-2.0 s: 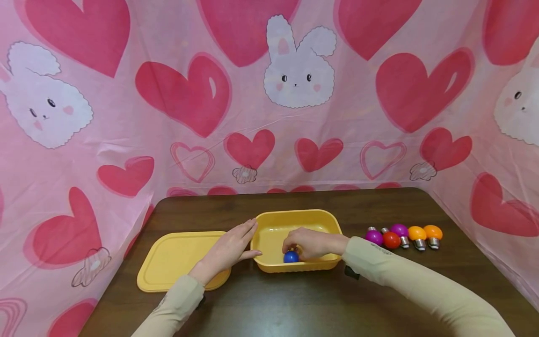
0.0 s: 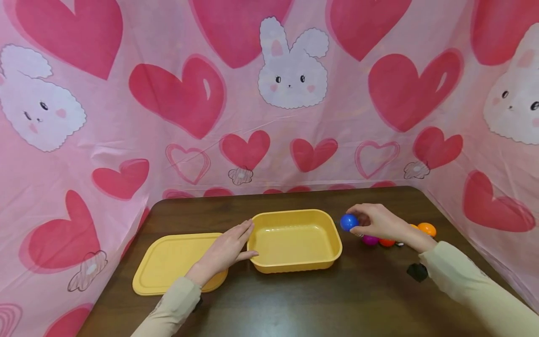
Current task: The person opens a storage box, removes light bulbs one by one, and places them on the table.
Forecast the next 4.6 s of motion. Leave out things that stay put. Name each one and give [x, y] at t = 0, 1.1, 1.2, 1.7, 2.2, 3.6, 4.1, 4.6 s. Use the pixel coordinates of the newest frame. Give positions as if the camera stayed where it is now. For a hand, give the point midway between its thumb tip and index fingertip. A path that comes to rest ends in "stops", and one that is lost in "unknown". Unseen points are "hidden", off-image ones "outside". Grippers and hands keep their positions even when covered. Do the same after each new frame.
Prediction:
blue light bulb: [349, 223] [425, 217] [431, 218] hidden hidden [442, 244] stops
right hand: [351, 226] [432, 216] [437, 217] unknown

